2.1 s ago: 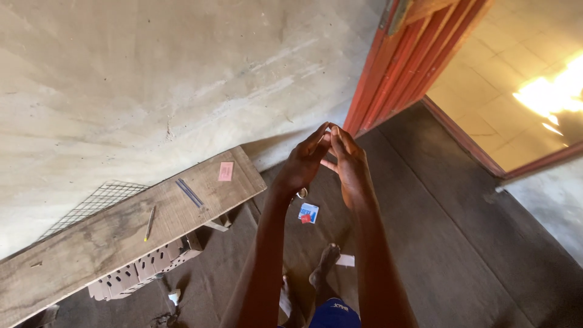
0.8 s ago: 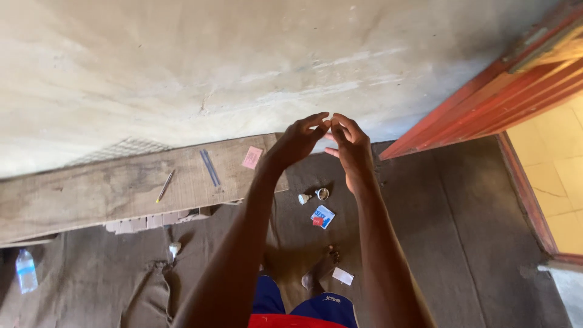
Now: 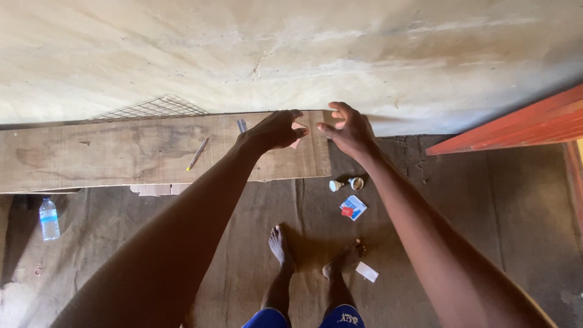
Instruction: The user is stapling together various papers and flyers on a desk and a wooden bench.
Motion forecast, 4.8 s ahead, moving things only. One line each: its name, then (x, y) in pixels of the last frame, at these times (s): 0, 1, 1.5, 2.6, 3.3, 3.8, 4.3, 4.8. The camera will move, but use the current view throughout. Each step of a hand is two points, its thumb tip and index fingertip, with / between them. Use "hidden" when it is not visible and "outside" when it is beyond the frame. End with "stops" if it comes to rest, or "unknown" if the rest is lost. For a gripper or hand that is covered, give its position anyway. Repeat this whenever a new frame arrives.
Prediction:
small pink card: (298, 135) (298, 135) (295, 139) (294, 139) (290, 115) (255, 121) (201, 146) (164, 143)
left hand: (306, 133)/(299, 117) (282, 145)/(276, 133) (285, 151)/(285, 139) (291, 143)/(292, 139) (287, 116)/(290, 123) (261, 121)/(258, 131) (195, 142)/(197, 146) (157, 136)/(161, 135)
right hand: (318, 127)/(333, 105) (308, 146)/(319, 127) (295, 154)/(303, 132) (301, 138)/(301, 137) (291, 116)/(292, 118) (261, 125)/(260, 120) (229, 136)/(214, 133) (187, 132)/(176, 132)

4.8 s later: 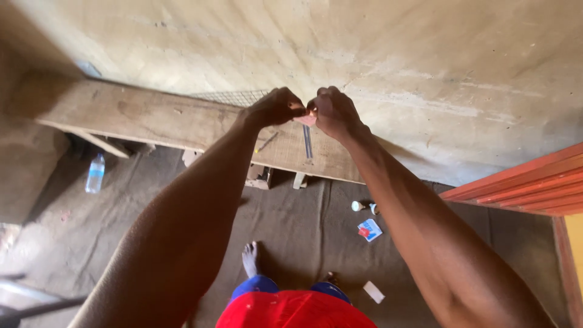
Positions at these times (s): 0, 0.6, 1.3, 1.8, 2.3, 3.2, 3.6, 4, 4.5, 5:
small pink card: (307, 117) (277, 98) (292, 113) (299, 139) (305, 146) (312, 154) (311, 150) (305, 154) (316, 137) (317, 107)
clear ruler with blue stripes: (307, 141) (307, 141) (307, 141) (307, 141) (307, 141) (316, 143) (316, 142) (316, 140) (322, 124) (320, 96)
left hand: (306, 111)/(301, 113) (269, 103)/(285, 104) (283, 120)/(300, 120) (294, 150)/(295, 132) (301, 153)/(299, 142) (319, 154)/(318, 157) (317, 154)/(316, 160) (313, 153)/(313, 153) (318, 142)/(314, 137) (321, 113)/(316, 118)
right hand: (319, 114)/(311, 113) (287, 102)/(285, 88) (301, 115)/(300, 114) (322, 144)/(330, 135) (320, 158)/(327, 156) (316, 158)/(321, 165) (316, 161)/(319, 159) (325, 154)/(322, 151) (319, 129)/(321, 135) (319, 104)/(321, 102)

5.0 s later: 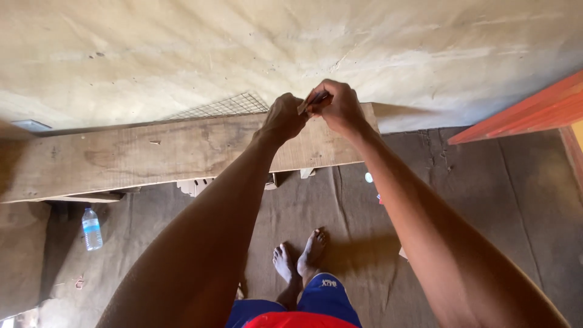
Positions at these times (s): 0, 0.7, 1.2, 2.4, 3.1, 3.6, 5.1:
small pink card: (304, 106) (282, 86) (276, 73) (372, 161) (425, 316) outside outside
clear ruler with blue stripes: (313, 101) (279, 85) (275, 91) (397, 227) outside outside hidden
left hand: (311, 111)/(307, 118) (290, 93)/(285, 103) (282, 92)/(284, 95) (366, 165)/(362, 160) outside/(417, 310) outside outside
right hand: (308, 104)/(310, 101) (284, 92)/(290, 84) (287, 75)/(289, 71) (398, 177)/(401, 177) outside outside unknown

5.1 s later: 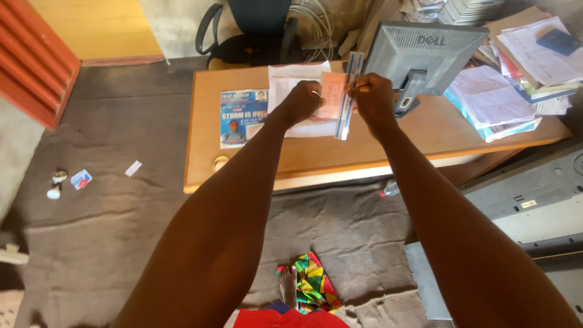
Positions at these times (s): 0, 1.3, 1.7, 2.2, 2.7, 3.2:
small pink card: (332, 96) (460, 86) (465, 102) (457, 96) (447, 117) (425, 136)
clear ruler with blue stripes: (349, 96) (479, 87) (485, 100) (472, 96) (460, 117) (437, 136)
left hand: (326, 100)/(325, 101) (446, 83)/(449, 80) (454, 95)/(455, 96) (448, 90)/(447, 89) (442, 114)/(437, 112) (421, 134)/(414, 133)
right hand: (348, 89)/(351, 87) (480, 79)/(483, 79) (486, 93)/(487, 93) (472, 88)/(475, 88) (458, 111)/(461, 110) (434, 130)/(439, 129)

